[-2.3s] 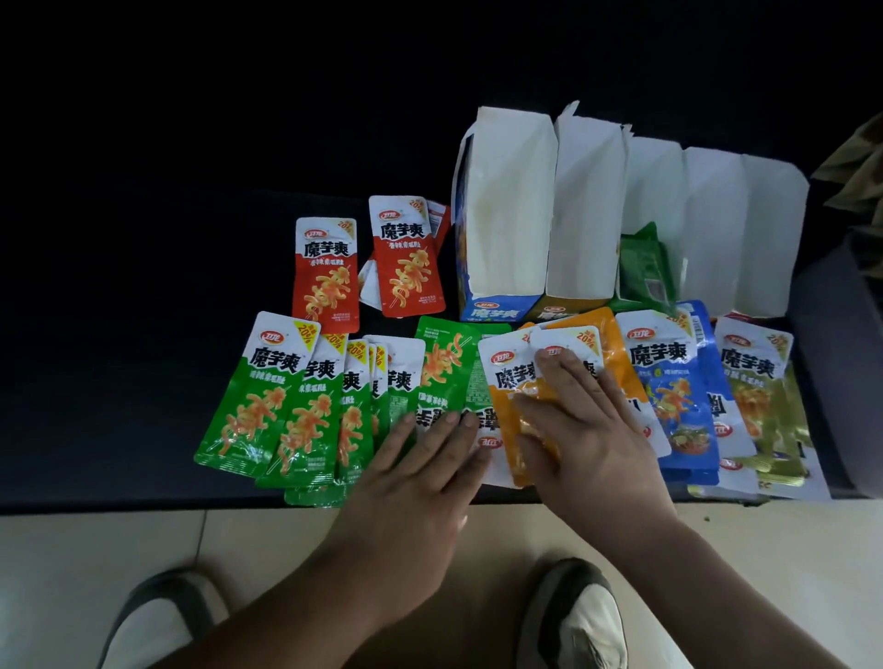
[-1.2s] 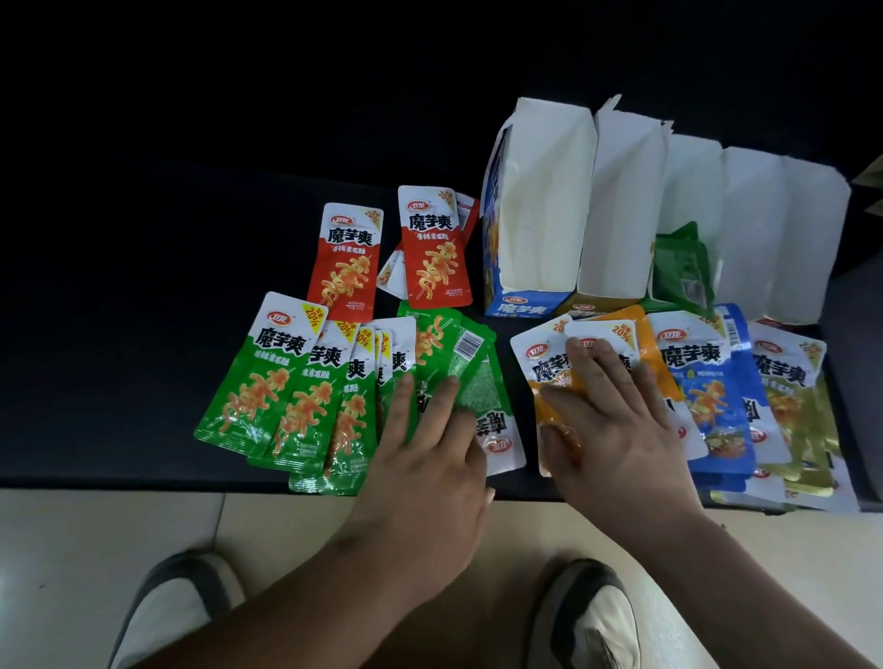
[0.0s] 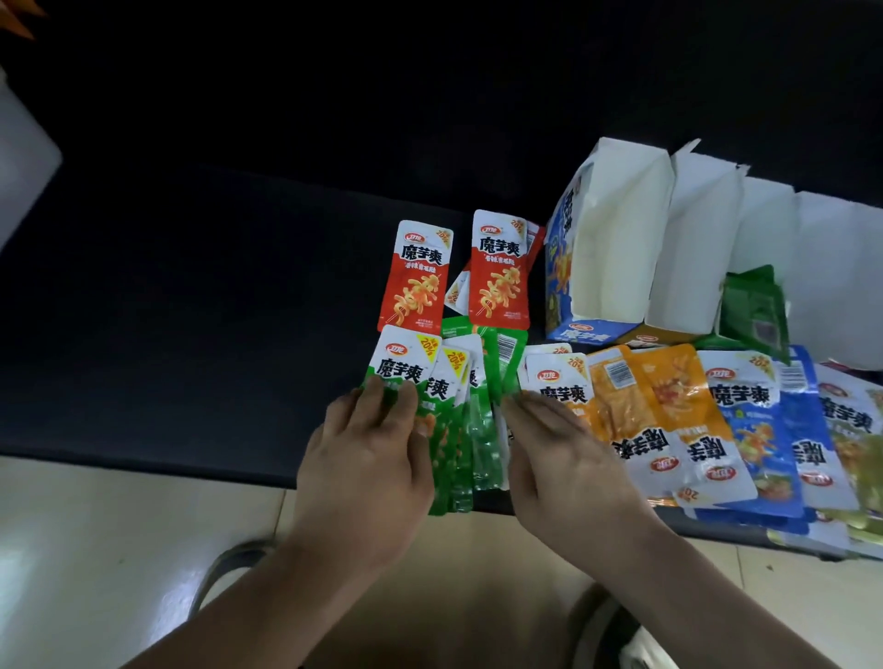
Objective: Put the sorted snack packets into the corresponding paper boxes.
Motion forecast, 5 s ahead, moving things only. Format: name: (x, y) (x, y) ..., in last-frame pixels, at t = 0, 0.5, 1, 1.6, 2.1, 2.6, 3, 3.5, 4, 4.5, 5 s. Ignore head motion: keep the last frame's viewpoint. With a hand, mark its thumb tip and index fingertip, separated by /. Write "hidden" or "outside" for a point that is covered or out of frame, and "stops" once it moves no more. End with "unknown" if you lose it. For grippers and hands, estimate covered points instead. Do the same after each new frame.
large bunch of green snack packets: (430, 414) (441, 424) (477, 420) (468, 410) (479, 395) (764, 364) (862, 301) (874, 304) (825, 269) (810, 257) (810, 257)
small bunch of green snack packets: (494, 379) (483, 372) hidden hidden hidden (538, 430) (538, 430) (538, 430) (538, 430) (538, 430) (484, 389)
bunch of orange snack packets: (635, 421) (635, 421) (635, 421) (635, 421) (635, 421) (635, 421) (635, 421) (635, 421) (635, 421) (635, 421) (592, 415)
left hand: (415, 427)/(406, 393) (438, 436)/(415, 391) (492, 429)/(476, 406) (470, 398)/(463, 371) (471, 380)/(476, 325) (770, 340)/(763, 281) outside/(838, 232) (858, 261)/(835, 232) (755, 255)/(771, 233) (595, 319)/(620, 307) (517, 508)/(519, 448)
right hand: (515, 450)/(504, 409) (453, 450)/(497, 353) (497, 441)/(501, 360) (490, 431)/(520, 346) (513, 400)/(531, 316) (785, 366)/(851, 305) (856, 337)/(877, 287) outside/(839, 297) (834, 291)/(827, 284) (629, 418)/(622, 393) (583, 458)/(596, 426)

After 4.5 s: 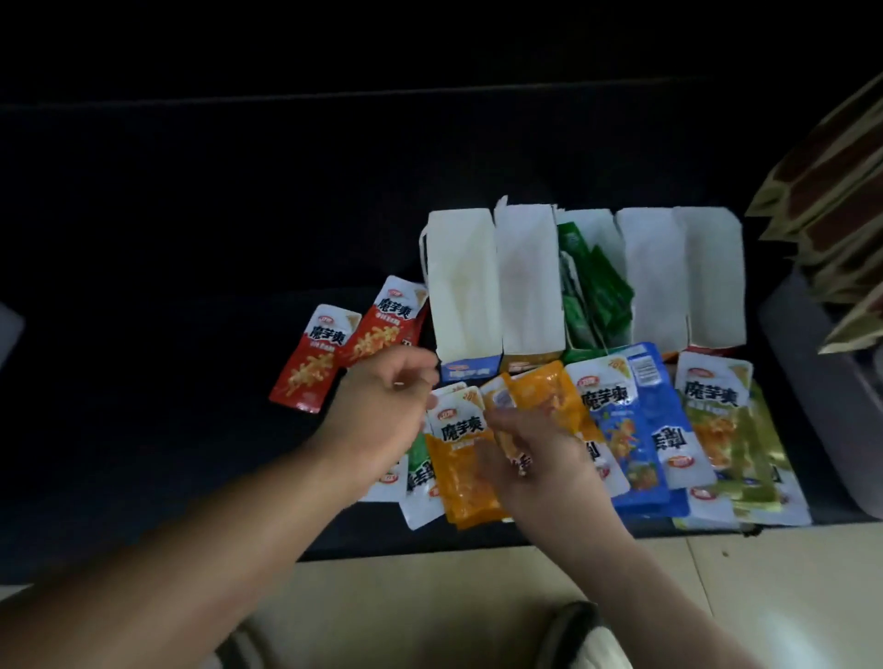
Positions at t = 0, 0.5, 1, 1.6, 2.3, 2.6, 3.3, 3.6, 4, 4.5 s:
small bunch of green snack packets: (411, 476) (378, 441) (370, 453) (382, 464) (378, 451) (452, 385) (590, 297) (612, 291) (586, 290) (584, 287)
bunch of orange snack packets: (504, 444) (512, 438) (506, 438) (525, 450) stops
left hand: (429, 367)/(445, 352) (422, 545)/(425, 487) (380, 516)/(374, 476) (354, 503)/(362, 459) (370, 473)/(374, 468) (443, 410)/(448, 374) (607, 304)/(572, 261) (627, 269)/(578, 238) (513, 325)/(523, 295) (512, 400)/(520, 363)
right hand: (484, 443)/(479, 421) (479, 485)/(493, 452) (453, 495)/(455, 472) (399, 512)/(404, 456) (388, 506)/(392, 435) (464, 415)/(463, 354) (608, 321)/(593, 302) (631, 312)/(628, 284) (592, 293)/(584, 294) (582, 318)/(583, 298)

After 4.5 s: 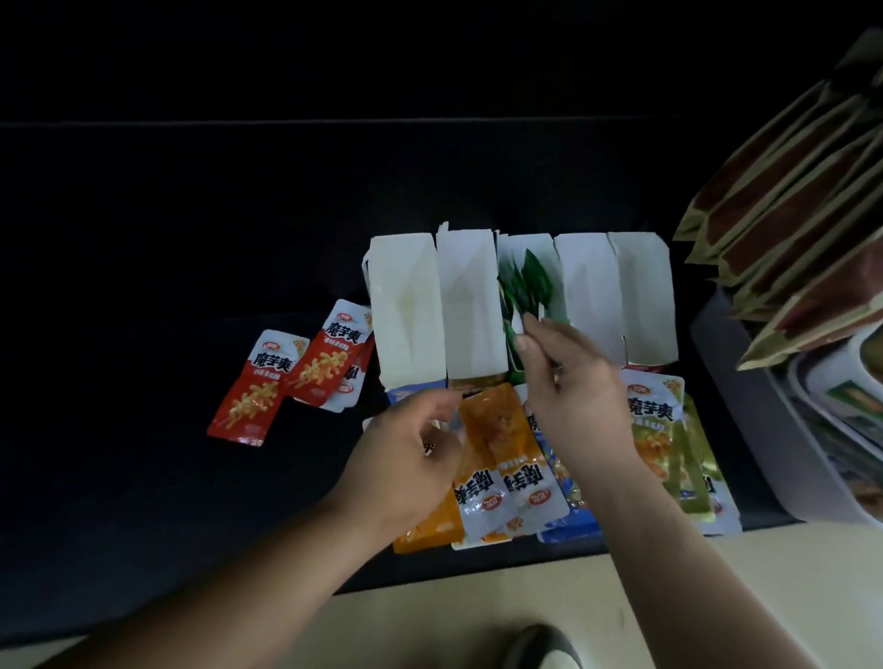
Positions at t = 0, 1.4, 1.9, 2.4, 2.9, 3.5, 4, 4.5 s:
bunch of orange snack packets: (472, 472) (419, 468) (380, 478) (314, 498) (295, 499) (301, 496) (318, 505) (339, 499)
bunch of orange snack packets: hidden (488, 461) (473, 461) (453, 464) (421, 472) (401, 474) (384, 472) (383, 479)
bunch of blue snack packets: (563, 497) (569, 442) (574, 442) (561, 444) (570, 440) (566, 451) stops
left hand: (457, 426)/(464, 387) (423, 533)/(484, 482) (498, 523)/(517, 470) (479, 549)/(504, 500) (449, 542)/(456, 511) (323, 547)/(336, 472) (325, 522)/(289, 449) (346, 516)/(308, 448)
right hand: (522, 342)/(525, 321) (523, 499)/(518, 467) (533, 491)/(525, 464) (523, 490)/(512, 465) (526, 497)/(524, 462) (392, 512)/(406, 464) (358, 507)/(391, 467) (353, 499)/(383, 443)

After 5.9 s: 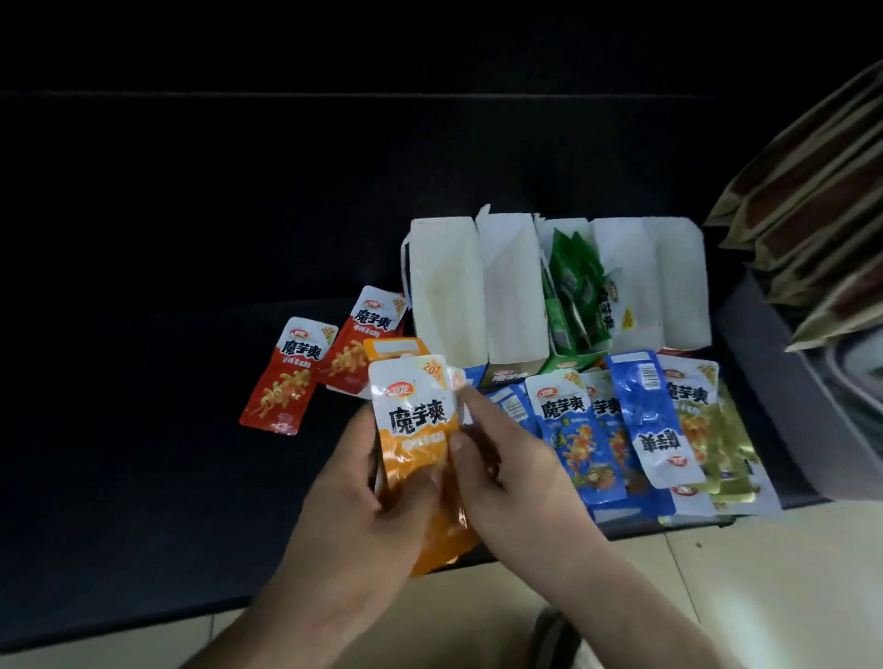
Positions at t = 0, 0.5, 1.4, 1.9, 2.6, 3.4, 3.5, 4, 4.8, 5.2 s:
bunch of orange snack packets: (418, 455) (466, 457) (585, 423) (442, 419) (456, 383) (537, 380) (550, 381) (651, 348) (646, 332) (646, 332)
bunch of orange snack packets: hidden hidden (476, 503) (476, 503) (476, 503) (476, 503) (476, 503) (476, 503) (476, 503) (457, 464)
bunch of blue snack packets: (600, 439) (600, 439) (600, 439) (600, 439) (600, 439) (593, 447) (603, 446) (696, 457) (696, 457) (623, 450)
left hand: (438, 467)/(425, 394) (497, 465)/(484, 386) (621, 437)/(604, 367) (463, 428)/(434, 363) (469, 391)/(443, 330) (556, 386)/(548, 334) (571, 395)/(570, 345) (684, 346)/(688, 312) (563, 383)/(586, 351) (459, 530)/(469, 460)
right hand: (455, 437)/(448, 385) (500, 448)/(516, 382) (623, 423)/(639, 373) (534, 433)/(518, 397) (517, 410)/(515, 387) (609, 434)/(622, 402) (625, 413)/(627, 393) (691, 325)/(688, 331) (682, 384)/(692, 354) (513, 485)/(507, 456)

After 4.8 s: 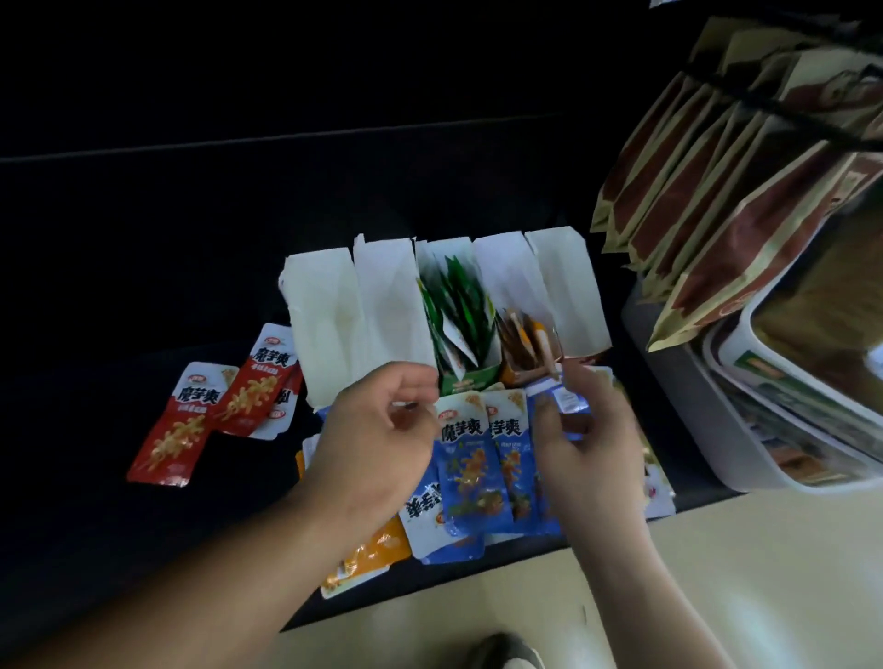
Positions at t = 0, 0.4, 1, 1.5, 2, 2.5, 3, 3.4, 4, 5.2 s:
bunch of orange snack packets: (356, 531) (343, 500) (326, 509) (352, 510) (343, 510) (413, 421) (516, 301) (524, 292) (507, 286) (507, 286)
bunch of blue snack packets: (490, 469) (477, 471) (496, 465) (496, 465) (496, 465) (496, 465) (496, 465) (496, 465) (467, 457) (469, 466)
left hand: (423, 407)/(442, 372) (347, 569)/(358, 494) (324, 531)/(297, 483) (351, 526)/(339, 488) (330, 530)/(325, 483) (385, 400)/(383, 343) (526, 287)/(526, 276) (515, 263)/(522, 257) (461, 509)/(467, 438) (468, 538)/(471, 478)
right hand: (545, 395)/(551, 363) (392, 516)/(396, 486) (342, 524)/(376, 490) (350, 537)/(384, 493) (344, 493)/(361, 437) (427, 420)/(441, 377) (547, 301)/(545, 290) (582, 335)/(576, 326) (484, 464)/(497, 433) (573, 485)/(550, 439)

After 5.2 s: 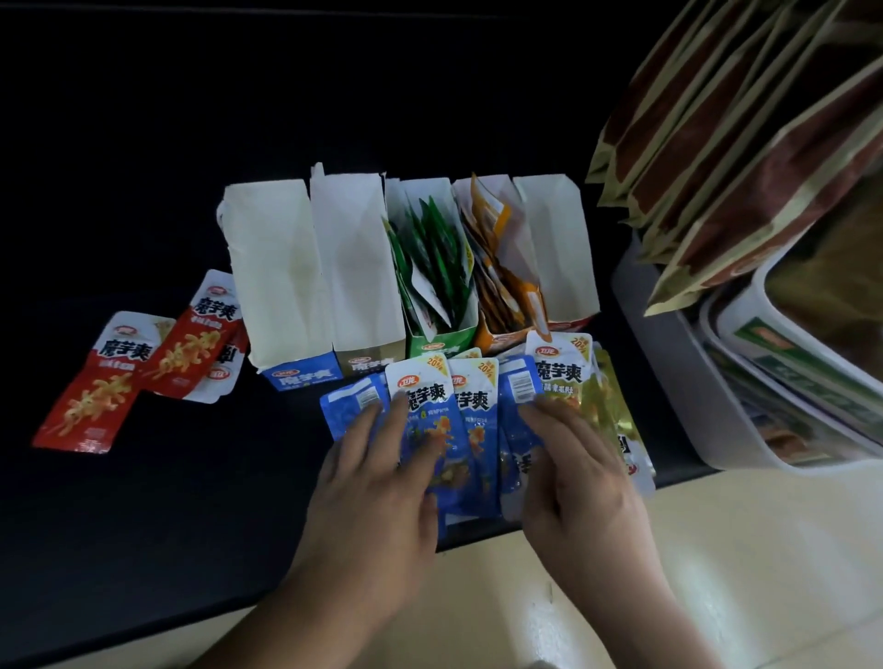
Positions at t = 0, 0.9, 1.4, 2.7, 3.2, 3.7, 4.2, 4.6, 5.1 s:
bunch of blue snack packets: (435, 439) (369, 457) (362, 460) (334, 472) (321, 478) (300, 476) (311, 473) (325, 467) (330, 469)
left hand: (431, 516)/(438, 451) (462, 521)/(457, 472) (421, 574)/(448, 494) (502, 539)/(506, 467) (486, 533)/(493, 462) (333, 525)/(345, 479) (239, 498)/(230, 461) (292, 483)/(263, 443) (323, 485)/(287, 443)
right hand: (549, 462)/(527, 411) (537, 469)/(522, 433) (554, 454)/(550, 414) (544, 465)/(538, 415) (538, 467)/(538, 418) (402, 485)/(408, 439) (286, 496)/(346, 405) (325, 483)/(356, 412) (339, 488)/(365, 394)

